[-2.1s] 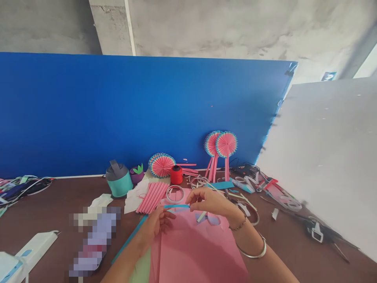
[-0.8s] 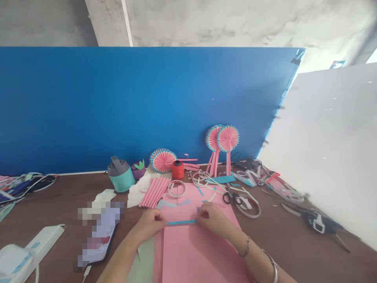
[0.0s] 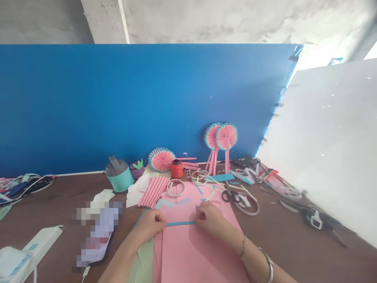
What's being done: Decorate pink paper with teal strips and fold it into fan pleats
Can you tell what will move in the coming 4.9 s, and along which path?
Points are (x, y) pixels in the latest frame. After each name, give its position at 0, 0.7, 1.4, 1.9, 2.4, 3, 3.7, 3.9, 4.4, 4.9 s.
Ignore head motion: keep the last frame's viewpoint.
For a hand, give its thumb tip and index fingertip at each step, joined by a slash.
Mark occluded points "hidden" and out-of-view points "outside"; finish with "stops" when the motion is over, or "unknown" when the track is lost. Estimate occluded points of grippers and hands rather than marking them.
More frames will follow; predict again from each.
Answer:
left hand: (166, 226)/(161, 225) (165, 226)/(160, 226) (162, 226)/(160, 226) (162, 226)/(162, 224) (184, 231)/(193, 228) (205, 263)/(209, 238) stops
right hand: (203, 220)/(205, 221) (204, 220)/(204, 221) (204, 221)/(206, 221) (206, 217)/(209, 219) (203, 217)/(210, 222) (201, 218)/(212, 221) (206, 221)/(209, 224) (204, 221)/(208, 224) (205, 221)/(205, 224) (203, 218)/(207, 220)

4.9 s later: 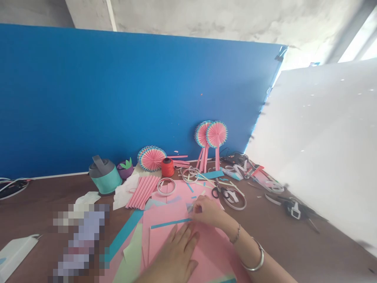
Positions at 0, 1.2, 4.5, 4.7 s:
pink paper sheet: (185, 253) (183, 248) (182, 261) (181, 258)
long teal paper strip: (171, 223) (170, 219) (158, 233) (158, 233)
left hand: (195, 261)/(200, 235) (188, 245)/(193, 246) (185, 245)/(184, 252) (186, 244)/(183, 251)
right hand: (193, 216)/(197, 217) (215, 179)/(214, 183) (193, 188)/(190, 184) (196, 202)/(192, 199)

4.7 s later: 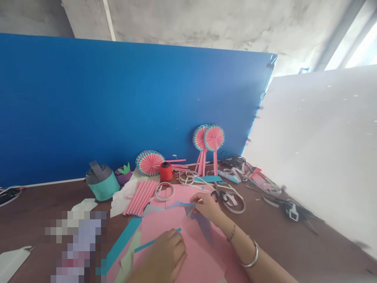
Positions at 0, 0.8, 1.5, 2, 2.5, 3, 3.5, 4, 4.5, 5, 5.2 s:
teal paper strip: (180, 204) (185, 221) (185, 226) (185, 226) (185, 227) (185, 226) (185, 226) (188, 226) (188, 225) (190, 223) (188, 222)
left hand: (186, 251)/(183, 259) (183, 253)/(185, 258) (180, 257)/(184, 259) (180, 257)/(184, 263) (180, 259)/(186, 255) (181, 259)/(188, 247) (183, 256)/(186, 245) (183, 257)/(187, 247) (182, 256)/(187, 248) (182, 255)/(187, 246) (180, 251)/(184, 244)
right hand: (195, 206)/(191, 204) (190, 218)/(193, 225) (190, 223)/(193, 227) (191, 223)/(193, 226) (191, 224)/(192, 227) (191, 224)/(191, 228) (191, 223)/(192, 228) (196, 220)/(197, 225) (200, 221)/(206, 222) (196, 217)/(206, 221) (197, 220)/(194, 217)

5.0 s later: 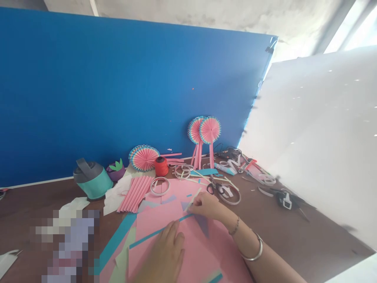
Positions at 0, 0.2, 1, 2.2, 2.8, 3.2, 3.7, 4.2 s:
pink paper sheet: (178, 259) (177, 255) (160, 244) (163, 249) (164, 247) (162, 244) (174, 255) (175, 256)
long teal paper strip: (152, 235) (152, 232) (145, 212) (153, 223) (154, 222) (152, 218) (141, 232) (140, 234)
teal paper strip: (186, 217) (184, 216) (182, 210) (175, 216) (175, 213) (173, 210) (183, 220) (183, 222)
left hand: (178, 248)/(182, 239) (176, 245)/(180, 238) (164, 230)/(174, 226) (162, 217)/(163, 224) (162, 217)/(164, 224) (161, 213)/(164, 217) (169, 220)/(170, 226) (169, 224)/(172, 227)
right hand: (191, 210)/(202, 214) (193, 213)/(190, 210) (190, 188)/(186, 205) (185, 208)/(181, 209) (183, 208)/(184, 210) (196, 184)/(197, 193) (202, 188)/(196, 188) (193, 201)/(190, 203)

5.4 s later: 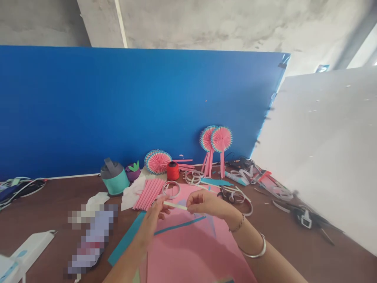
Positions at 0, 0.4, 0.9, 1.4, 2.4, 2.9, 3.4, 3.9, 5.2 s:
pale green paper strip: (176, 206) (174, 215) (168, 227) (173, 223) (167, 228) (167, 231) stops
left hand: (161, 200)/(171, 199) (163, 212)/(157, 219) (148, 227)/(149, 233) (168, 226)/(173, 220) (149, 233)/(150, 230) (146, 238)/(150, 229) (145, 238)/(149, 230) (144, 238)/(151, 231) (144, 239)/(150, 234)
right hand: (190, 210)/(190, 211) (186, 216)/(184, 218) (187, 225)/(178, 227) (183, 219)/(176, 224) (187, 220)/(183, 222) (189, 222)/(184, 225) (191, 223)/(185, 224) (190, 223)/(184, 225) (193, 225)/(186, 225)

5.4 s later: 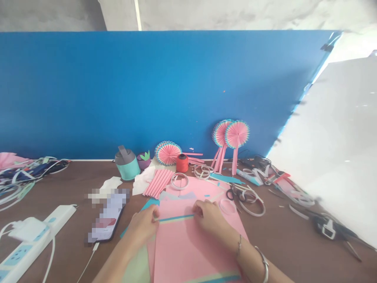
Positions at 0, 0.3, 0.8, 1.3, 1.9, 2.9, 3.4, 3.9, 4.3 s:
pale green paper strip: (176, 220) (177, 220) (177, 221) (176, 222) (173, 219) (168, 222) stops
left hand: (153, 223)/(157, 220) (153, 223)/(156, 220) (150, 219)/(152, 218) (201, 236)/(202, 220) (202, 239)/(203, 223) (200, 236)/(202, 225) stops
right hand: (202, 217)/(194, 215) (206, 217)/(197, 213) (209, 215)/(204, 212) (210, 200)/(205, 202) (211, 203)/(206, 202) (207, 211)/(202, 214) stops

